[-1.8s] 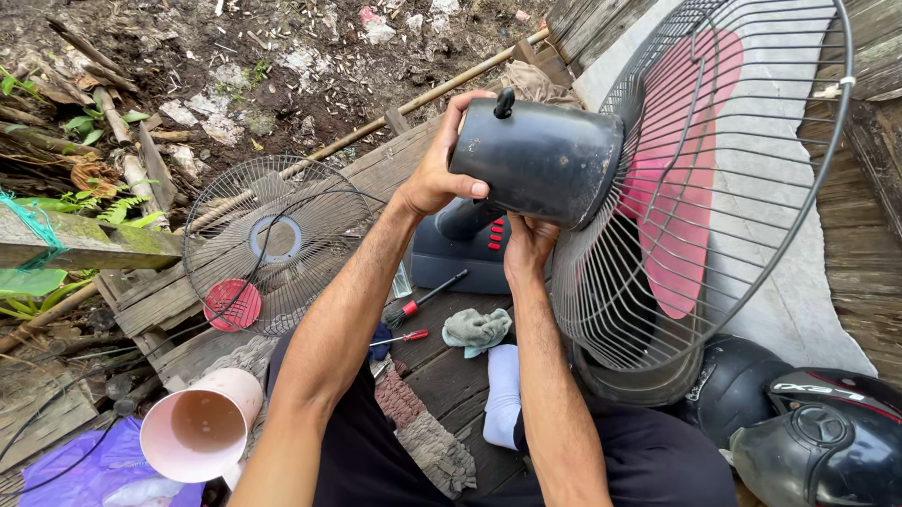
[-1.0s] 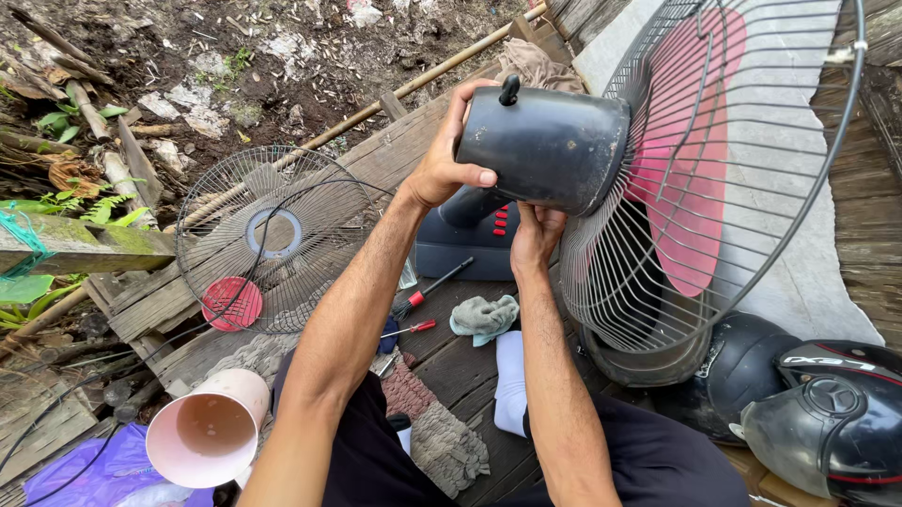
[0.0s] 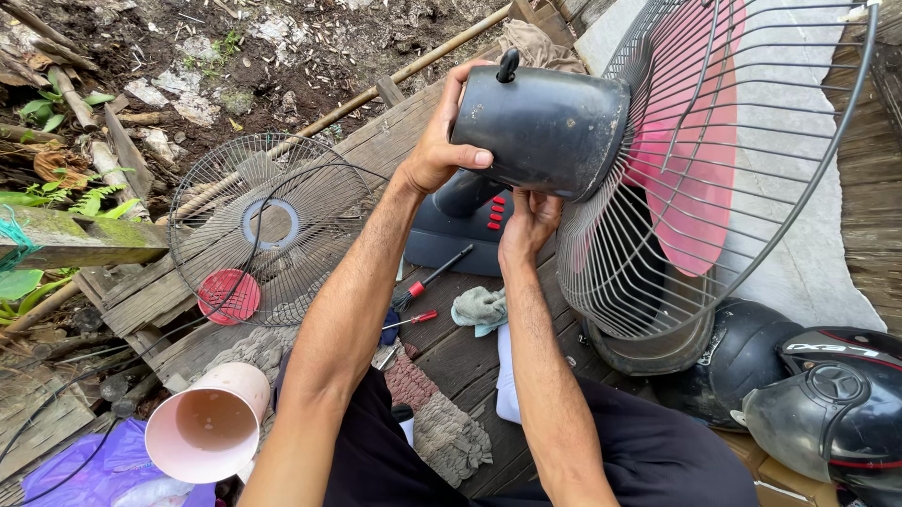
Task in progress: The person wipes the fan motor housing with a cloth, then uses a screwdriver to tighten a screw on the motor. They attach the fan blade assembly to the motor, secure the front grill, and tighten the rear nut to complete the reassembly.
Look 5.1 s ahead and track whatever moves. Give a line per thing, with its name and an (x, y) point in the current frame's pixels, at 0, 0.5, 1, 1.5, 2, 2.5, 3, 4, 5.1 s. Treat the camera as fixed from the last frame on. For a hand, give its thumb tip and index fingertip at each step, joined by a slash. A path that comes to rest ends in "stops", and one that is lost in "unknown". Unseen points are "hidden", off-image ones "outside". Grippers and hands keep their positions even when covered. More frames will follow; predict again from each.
black table fan with pink blades: (592, 145) (579, 150) (572, 148) (572, 146) (537, 134) (518, 123) (520, 128) (532, 124) (543, 128)
left hand: (486, 161)/(488, 61) (476, 163)/(485, 66) (471, 158)/(479, 64) (473, 158)/(475, 64) (454, 165)/(413, 129) (488, 176)/(455, 153) (493, 179)/(464, 165) (495, 172)/(462, 156) (490, 180)/(468, 147)
right hand: (519, 181)/(536, 169) (513, 203)/(526, 179) (644, 203)/(665, 160) (598, 214)/(621, 139) (575, 163)/(615, 116) (563, 145)/(605, 125) (572, 155)/(608, 112) (570, 157)/(572, 144) (579, 159)/(581, 144)

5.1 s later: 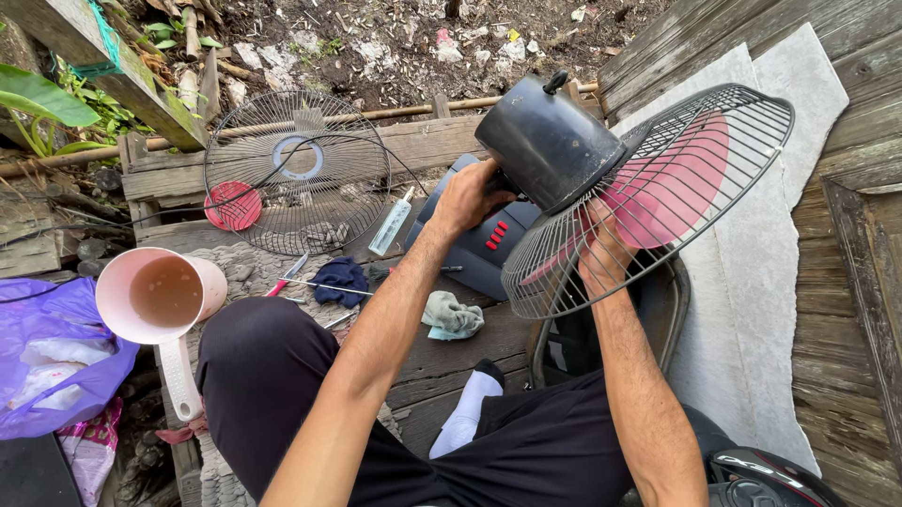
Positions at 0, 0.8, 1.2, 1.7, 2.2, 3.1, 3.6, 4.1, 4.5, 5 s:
black table fan with pink blades: (575, 169) (581, 171) (587, 171) (592, 176) (592, 164) (590, 157) (588, 165) (596, 188) (596, 214) (578, 212)
left hand: (512, 197)/(506, 161) (510, 192)/(519, 161) (516, 186)/(518, 163) (515, 191)/(528, 164) (518, 189)/(527, 162) (531, 126)/(491, 92) (533, 128)/(515, 104) (540, 148)/(516, 122) (535, 156)/(532, 155) (506, 155)/(513, 166)
right hand: (594, 203)/(601, 193) (597, 209)/(595, 192) (608, 210)/(609, 195) (611, 215)/(613, 200) (614, 198)/(615, 184) (617, 183)/(609, 173) (623, 178)/(621, 166) (652, 261)/(654, 269) (593, 362)/(590, 362) (513, 308)/(530, 267)

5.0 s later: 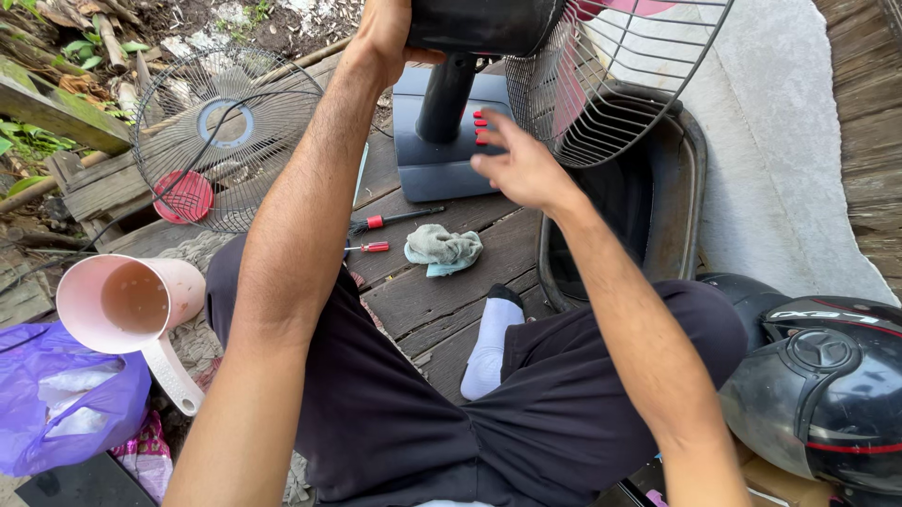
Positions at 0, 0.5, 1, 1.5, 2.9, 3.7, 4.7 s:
black table fan with pink blades: (524, 31) (526, 11) outside outside outside outside outside
left hand: outside/(437, 2) outside outside outside outside outside outside
right hand: (477, 161)/(486, 114) (380, 206)/(370, 194) (393, 109)/(411, 110) (403, 44)/(415, 9) (313, 60)/outside (349, 39)/(339, 6) outside

